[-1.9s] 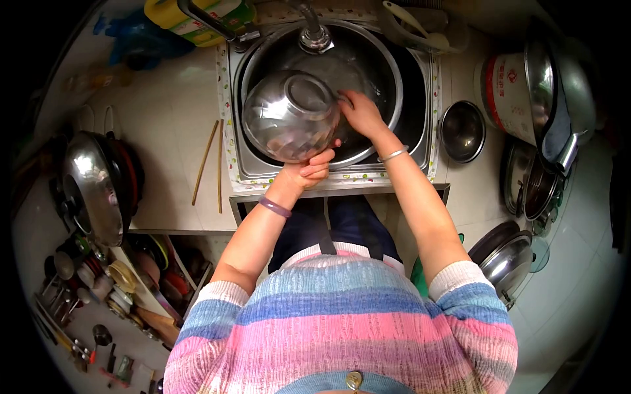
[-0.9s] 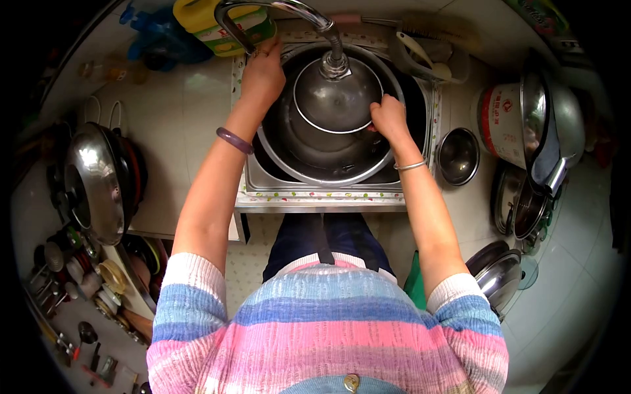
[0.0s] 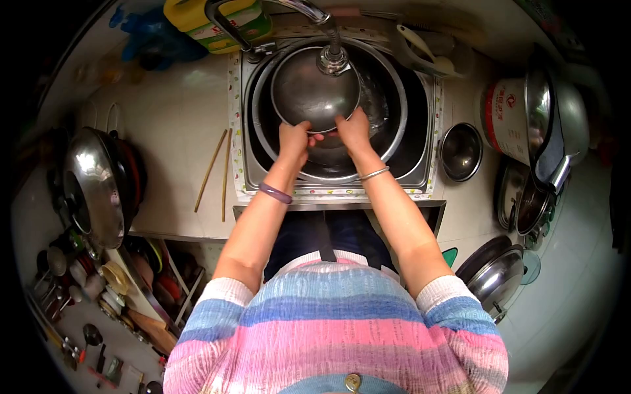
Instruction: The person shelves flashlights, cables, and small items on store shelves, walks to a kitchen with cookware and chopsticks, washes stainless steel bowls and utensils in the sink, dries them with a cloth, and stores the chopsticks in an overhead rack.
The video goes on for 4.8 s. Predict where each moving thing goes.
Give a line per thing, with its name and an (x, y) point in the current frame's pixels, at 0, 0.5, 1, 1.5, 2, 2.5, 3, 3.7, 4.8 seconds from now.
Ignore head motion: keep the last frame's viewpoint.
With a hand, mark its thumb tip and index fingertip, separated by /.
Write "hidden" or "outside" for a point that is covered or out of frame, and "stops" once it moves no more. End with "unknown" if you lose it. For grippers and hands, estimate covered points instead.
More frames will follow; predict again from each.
larger stainless steel bowl: (315, 90) (321, 88) (320, 85) (321, 84) (333, 95) (339, 87) (343, 127) (358, 88) (495, 176)
small dark steel bowl: (460, 152) (460, 152) (460, 152) (460, 152) (460, 152) (460, 152) (460, 152) (460, 152) (454, 139)
left hand: (309, 122)/(312, 119) (308, 121)/(309, 114) (312, 120)/(311, 112) (314, 117)/(314, 111) (314, 116)/(313, 115) (316, 112)/(321, 118) (319, 87)/(299, 75) (337, 67)/(335, 52) (442, 155)/(436, 144)
right hand: (342, 110)/(348, 109) (344, 98)/(346, 107) (333, 108)/(333, 112) (329, 112)/(331, 119) (356, 111)/(356, 118) (370, 102)/(380, 95) (367, 152)/(365, 145) (385, 103)/(384, 100) (481, 213)/(486, 208)

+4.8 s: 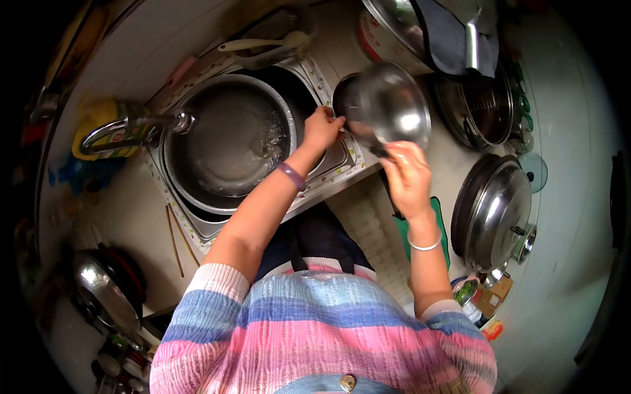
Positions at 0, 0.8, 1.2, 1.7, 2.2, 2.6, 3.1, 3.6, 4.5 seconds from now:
larger stainless steel bowl: (388, 108) (418, 121) stops
small dark steel bowl: (345, 98) (213, 137) (205, 136) (221, 140) (212, 147) (204, 133) (240, 142) (396, 115) (416, 122)
pair of wooden chopsticks: (180, 239) (180, 239) (180, 239) (180, 239) (180, 239) (180, 239) (180, 239) (172, 241) (204, 158)
left hand: (339, 122)/(331, 115) (206, 163)/(205, 156) (201, 162)/(198, 156) (211, 165)/(211, 160) (178, 133)/(160, 120) (179, 132)/(173, 120) (172, 183)/(160, 172) (181, 251)/(172, 247) (213, 168)/(219, 163)
right hand: (386, 160)/(388, 151) (397, 147)/(401, 140) (384, 138)/(386, 122) (263, 154)/(250, 140) (227, 152)/(223, 151) (227, 122)/(219, 119) (257, 135)/(250, 132) (381, 154)/(380, 145) (214, 122)/(213, 107)

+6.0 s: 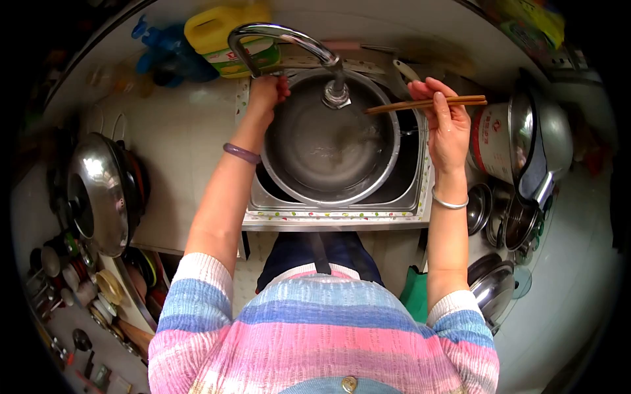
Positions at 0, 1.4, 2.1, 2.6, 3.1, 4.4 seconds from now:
pair of wooden chopsticks: (426, 103) (355, 195) (265, 391) (113, 373) (133, 371) hidden
green cloth: (414, 294) (421, 278) (342, 299) (147, 352) (123, 367) (133, 339)
chrome faucet handle: (273, 77) (293, 125) hidden hidden hidden hidden
left hand: (275, 75)/(285, 75) (334, 159)/(335, 152) (331, 253)/(328, 238) (114, 328)/(114, 324) (136, 350)/(139, 348) (136, 329)/(132, 328)
right hand: (440, 94)/(430, 79) (428, 283)/(432, 276) (335, 236)/(325, 211) (144, 303)/(136, 291) (125, 348)/(125, 347) unknown

